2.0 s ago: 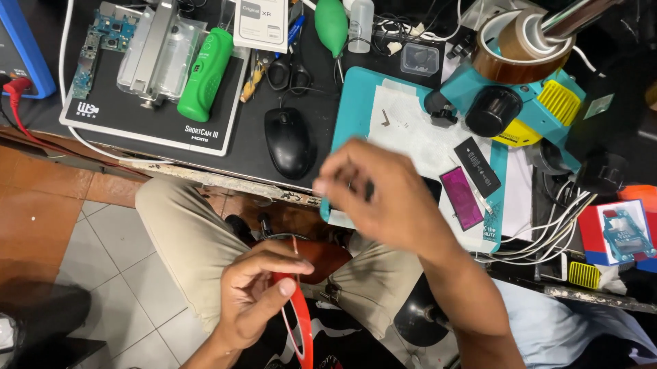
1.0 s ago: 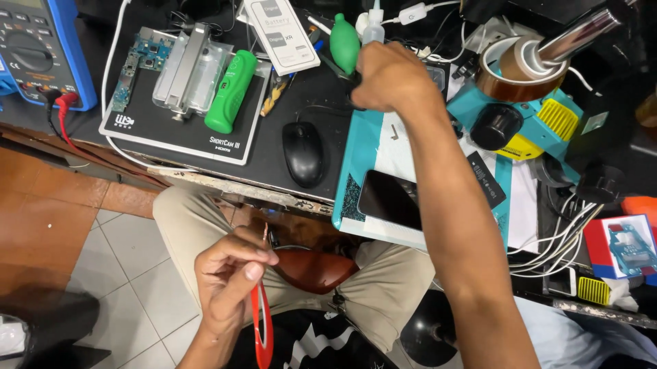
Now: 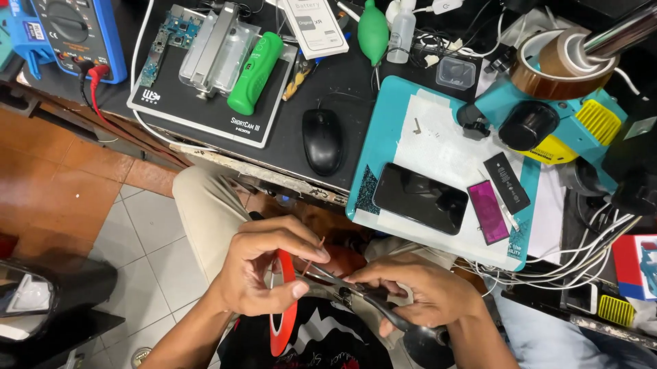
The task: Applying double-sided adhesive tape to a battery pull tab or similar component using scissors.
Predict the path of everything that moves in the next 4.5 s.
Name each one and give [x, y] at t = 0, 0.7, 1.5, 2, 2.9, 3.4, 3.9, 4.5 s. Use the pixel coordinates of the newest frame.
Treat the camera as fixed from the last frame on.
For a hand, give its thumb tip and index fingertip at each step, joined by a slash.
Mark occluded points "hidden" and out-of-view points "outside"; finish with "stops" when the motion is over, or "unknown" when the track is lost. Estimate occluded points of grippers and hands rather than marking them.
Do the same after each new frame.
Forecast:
red tape roll: [282, 302] [248, 290] [245, 289] [257, 294] [243, 286] [273, 281] [307, 296] [353, 265]
black-handled scissors: [364, 295] [402, 181] [368, 100] [375, 108] stops
left hand: [307, 284]/[324, 259] [266, 271]/[282, 230] [263, 268]/[276, 228] [284, 280]/[280, 247] [259, 262]/[252, 234] [272, 249]/[286, 235] [315, 245]/[342, 224] [360, 283]/[365, 259]
right hand: [376, 334]/[347, 283] [408, 223]/[406, 175] [385, 126]/[386, 105] [305, 243]/[286, 209] [327, 227]/[328, 229] [321, 233]/[323, 239] [331, 285]/[341, 262] [370, 269]/[374, 265]

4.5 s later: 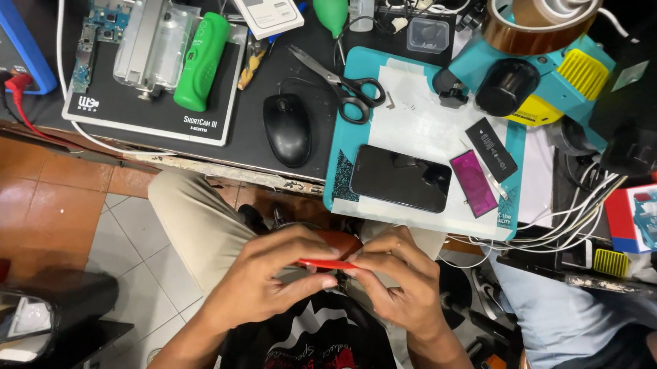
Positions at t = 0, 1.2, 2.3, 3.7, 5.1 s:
red tape roll: [326, 264] [328, 286] [343, 274] [329, 287] [309, 291]
battery with magenta film: [473, 183] [473, 183] [479, 182] [355, 239] [325, 243]
left hand: [334, 284]/[337, 257] [343, 301]/[351, 283] [352, 262]/[354, 265] [347, 261]/[351, 263] [314, 258]/[316, 262]
right hand: [346, 266]/[349, 261] [367, 276]/[361, 277] [475, 207]/[505, 183] [354, 251]/[367, 223] [431, 186]/[427, 145]

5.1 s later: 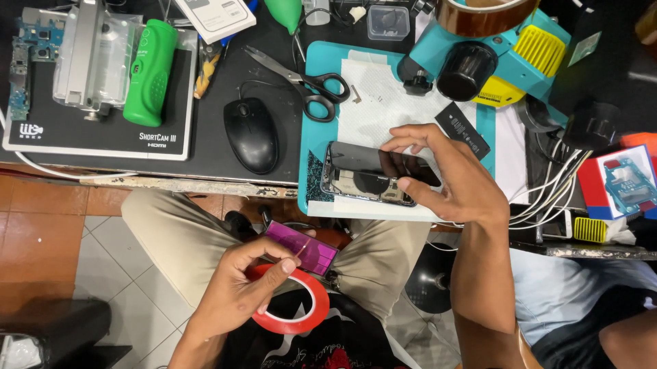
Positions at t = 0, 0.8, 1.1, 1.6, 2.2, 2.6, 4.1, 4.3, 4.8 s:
red tape roll: [289, 299] [292, 296] [292, 296] [292, 296] [292, 295] [301, 293] [307, 294] [309, 289] [312, 289]
battery with magenta film: [302, 248] [306, 245] [306, 244] [306, 246] [307, 245] [314, 243] [324, 223] stops
left hand: [292, 265]/[295, 268] [293, 263]/[296, 265] [293, 262]/[297, 266] [294, 263]/[297, 266] [294, 263]/[298, 266] [302, 263]/[305, 265] [328, 275]/[330, 274] [330, 272]/[333, 272] [331, 269]/[334, 272]
right hand: [401, 179]/[394, 138] [402, 179]/[395, 136] [402, 178]/[394, 136] [401, 178]/[395, 138] [379, 205]/[383, 157] [334, 269]/[336, 231] [340, 253]/[335, 216] [340, 258]/[335, 220] [345, 259]/[337, 224]

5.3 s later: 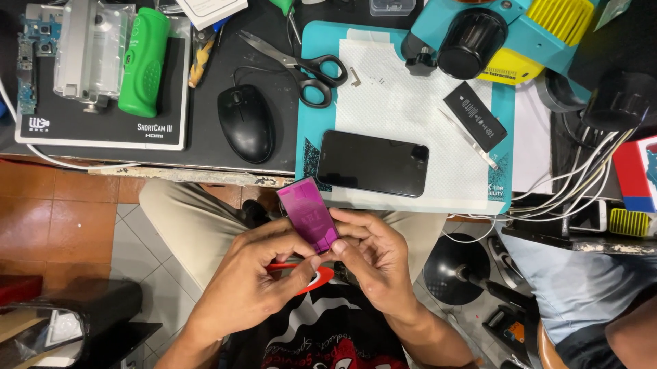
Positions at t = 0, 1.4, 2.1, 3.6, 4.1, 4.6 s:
red tape roll: [300, 277] [303, 263] [332, 235] [332, 217] [329, 209] [311, 223]
black-handled scissors: [301, 67] [301, 67] [301, 67] [422, 211] [407, 228] [401, 226]
battery with magenta film: [309, 215] [312, 218] [344, 156] [334, 152] stops
left hand: [322, 260]/[324, 261] [311, 249]/[312, 254] [337, 227]/[346, 224] [342, 215]/[357, 202] [338, 201]/[334, 193] [342, 222]/[333, 206]
right hand: [333, 243]/[329, 212] [324, 247]/[338, 223] [354, 191]/[354, 154] [427, 244]/[429, 194] [418, 257]/[418, 215] [412, 256]/[409, 213]

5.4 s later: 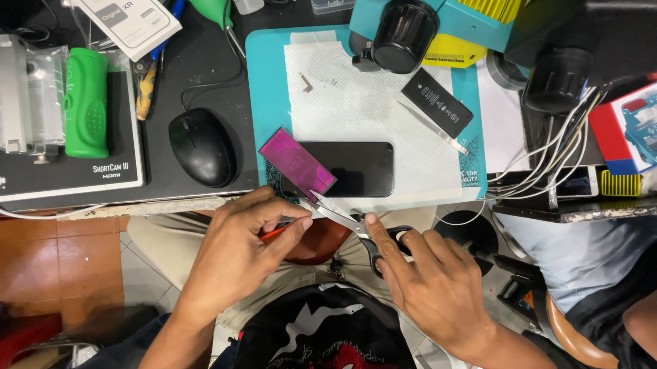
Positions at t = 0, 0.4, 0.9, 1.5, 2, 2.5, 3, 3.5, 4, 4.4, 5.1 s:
red tape roll: [277, 233] [276, 232] [272, 232] [266, 232] [238, 231] [228, 254] [222, 244] [223, 203] [218, 206] [198, 223] [208, 238]
black-handled scissors: [364, 230] [359, 226] [357, 223] [370, 213] [425, 150] [407, 153] stops
battery with magenta film: [297, 164] [297, 164] [297, 164] [297, 164] [297, 164] [297, 164] [297, 164] [298, 165] [289, 160] [274, 178] [272, 196]
left hand: [306, 223]/[309, 218] [306, 221]/[309, 218] [302, 220]/[306, 218] [294, 221]/[300, 218] [259, 219]/[264, 214] [255, 244]/[255, 232] [253, 250]/[247, 219] [241, 167]/[244, 184] [231, 165]/[245, 178] [223, 206]/[238, 210] [228, 225]/[242, 220]
right hand: [382, 254]/[370, 219] [375, 247]/[362, 213] [378, 244]/[362, 213] [384, 241]/[379, 200] [438, 182]/[437, 138] [317, 225]/[308, 222] [277, 214]/[279, 218] [268, 144]/[273, 152] [263, 176]/[274, 133] [243, 186]/[252, 153] [242, 208]/[249, 180]

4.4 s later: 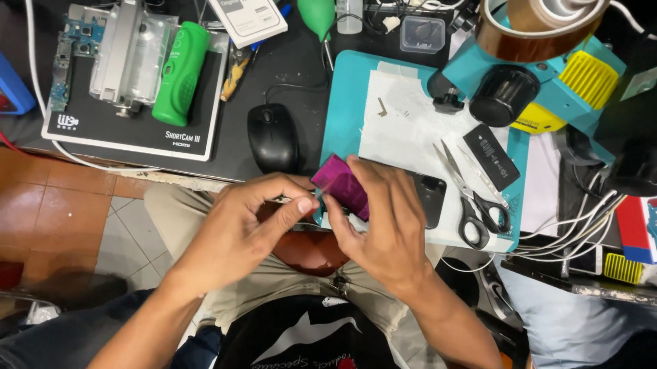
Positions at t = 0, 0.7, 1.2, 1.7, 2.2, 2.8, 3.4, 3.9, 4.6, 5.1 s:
red tape roll: [282, 213] [289, 229] [291, 229] [286, 233] [287, 234] [289, 233] [313, 232] [318, 231] stops
black-handled scissors: [471, 196] [471, 196] [471, 196] [471, 196] [471, 196] [471, 196] [471, 196] [469, 195] [457, 211] [401, 223]
battery with magenta film: [344, 188] [345, 204] [345, 205] [342, 203] [342, 202] [350, 200] [353, 192] [365, 197] stops
left hand: [312, 203]/[318, 209] [313, 222]/[323, 220] [314, 220]/[324, 220] [310, 221]/[319, 220] [309, 221]/[318, 221] [314, 220]/[322, 220] [327, 202]/[331, 211] [327, 201]/[331, 212] [325, 193]/[331, 204] [328, 190]/[333, 203]
right hand: [327, 189]/[351, 162] [330, 210]/[352, 186] [331, 210]/[348, 187] [329, 210]/[345, 187] [326, 211]/[338, 185] [332, 207]/[329, 191] [344, 202]/[354, 175] [478, 229]/[494, 197] [477, 239]/[480, 212] [421, 258]/[413, 218]

